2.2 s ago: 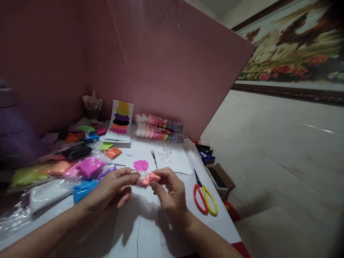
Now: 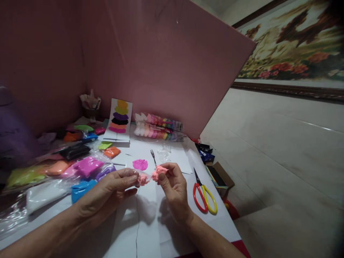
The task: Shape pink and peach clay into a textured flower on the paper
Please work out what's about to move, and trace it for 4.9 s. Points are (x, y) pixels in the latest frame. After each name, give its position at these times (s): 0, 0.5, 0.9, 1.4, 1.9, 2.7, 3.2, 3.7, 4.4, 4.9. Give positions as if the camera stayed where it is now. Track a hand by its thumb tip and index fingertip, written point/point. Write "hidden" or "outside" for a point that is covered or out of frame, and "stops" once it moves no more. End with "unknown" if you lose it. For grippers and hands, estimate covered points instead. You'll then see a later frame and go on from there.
peach clay lump: (159, 173) (164, 169) (160, 172) (167, 170) (164, 173) (168, 173) (164, 176) (171, 170) (160, 173) (158, 176)
small clear plastic wrapper: (140, 178) (143, 178) (144, 178) (147, 176) (147, 179) (145, 180) (143, 180) (143, 179) (142, 182) (141, 183)
left hand: (143, 177)/(141, 176) (142, 171)/(144, 176) (142, 170)/(144, 177) (142, 169)/(151, 173) (145, 172)/(156, 176) (139, 170)/(142, 182) (138, 171)/(141, 177) (139, 170)/(142, 175) (142, 175)/(135, 181) (143, 177)/(134, 183)
right hand: (161, 172)/(160, 171) (165, 168)/(163, 170) (164, 168)/(162, 171) (170, 171)/(167, 173) (167, 176)/(164, 173) (173, 174)/(168, 175) (169, 179)/(165, 178) (175, 170)/(171, 171) (165, 168)/(161, 172) (164, 170)/(161, 175)

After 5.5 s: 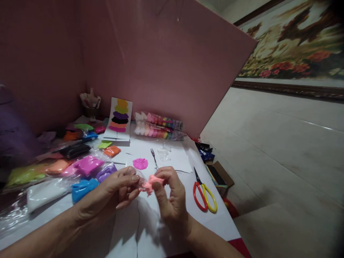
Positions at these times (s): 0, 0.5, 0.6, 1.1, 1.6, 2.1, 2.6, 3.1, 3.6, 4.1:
peach clay lump: (153, 183) (157, 185) (164, 181) (157, 179) (170, 180) (164, 182) (147, 178) (154, 173) (139, 177) (137, 177)
small clear plastic wrapper: (138, 179) (138, 180) (142, 182) (141, 181) (144, 176) (144, 174) (138, 172) (133, 164) (127, 159) (123, 157)
left hand: (144, 175)/(139, 184) (144, 175)/(137, 184) (146, 176)/(136, 183) (145, 173)/(136, 183) (138, 172)/(140, 178) (138, 173)/(138, 181) (140, 171)/(142, 172) (131, 161)/(131, 162) (126, 156)/(128, 155) (126, 155)/(127, 156)
right hand: (162, 181)/(158, 182) (162, 183)/(158, 185) (166, 180)/(162, 181) (163, 180)/(161, 181) (173, 180)/(170, 179) (165, 183)/(163, 181) (153, 182)/(153, 179) (157, 177)/(152, 176) (145, 181)/(140, 180) (141, 181)/(138, 179)

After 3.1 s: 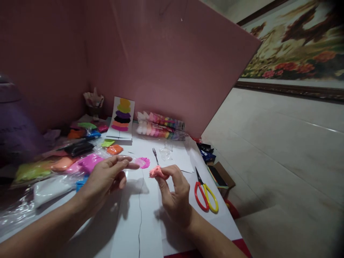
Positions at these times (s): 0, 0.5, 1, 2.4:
peach clay lump: (156, 172) (141, 175) (139, 176) (155, 165)
small clear plastic wrapper: (135, 163) (129, 158) (126, 156) (120, 147)
left hand: (133, 159)/(133, 161) (128, 154)/(130, 154) (128, 154)/(129, 154) (120, 148)/(120, 148)
right hand: (159, 176)/(154, 174) (147, 179)/(142, 179) (142, 179)/(140, 177) (161, 171)/(157, 167)

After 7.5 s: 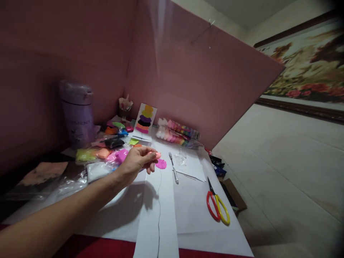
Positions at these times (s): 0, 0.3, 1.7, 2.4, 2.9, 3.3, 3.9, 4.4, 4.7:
peach clay lump: (156, 155) (161, 158) (164, 166) (174, 163) (173, 166) (166, 169) (169, 166) (176, 166) (172, 166)
left hand: (163, 153)/(159, 157) (164, 153)/(165, 158) (167, 171)/(171, 166) (169, 167)/(169, 164) (169, 165)/(161, 173) (171, 166)/(161, 174) stops

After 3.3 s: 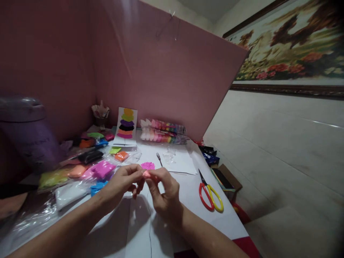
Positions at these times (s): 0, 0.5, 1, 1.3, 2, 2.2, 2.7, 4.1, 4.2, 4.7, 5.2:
peach clay lump: (146, 174) (149, 170) (156, 169) (152, 170) (144, 174) (153, 169) (146, 174) (156, 168) (155, 168) (146, 171) (148, 174)
left hand: (150, 170)/(142, 181) (149, 169)/(142, 180) (150, 170)/(142, 182) (150, 171)/(142, 183) (150, 170)/(140, 182) (150, 169)/(140, 182) (151, 170)/(140, 182) (125, 158)/(126, 161) (127, 154)/(129, 158) (146, 169)/(147, 167) (149, 172)/(149, 172)
right hand: (149, 180)/(147, 171) (151, 175)/(148, 172) (156, 174)/(152, 171) (154, 174)/(150, 172) (149, 177)/(145, 174) (154, 174)/(150, 171) (150, 177)/(146, 176) (158, 173)/(154, 168) (158, 174)/(153, 169) (144, 179)/(150, 167) (148, 177)/(147, 173)

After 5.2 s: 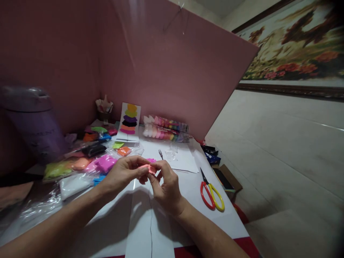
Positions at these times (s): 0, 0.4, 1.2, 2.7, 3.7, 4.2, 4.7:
peach clay lump: (151, 169) (151, 169) (144, 171) (147, 165) (144, 170) (144, 169) (138, 166)
left hand: (152, 167)/(152, 168) (151, 164)/(149, 169) (153, 170)/(147, 172) (149, 161)/(147, 167) (148, 165)/(148, 165) (149, 162)/(147, 168) (146, 159)/(141, 164)
right hand: (151, 173)/(149, 168) (151, 171)/(150, 169) (148, 174)/(149, 175) (148, 167)/(148, 169) (151, 166)/(152, 166) stops

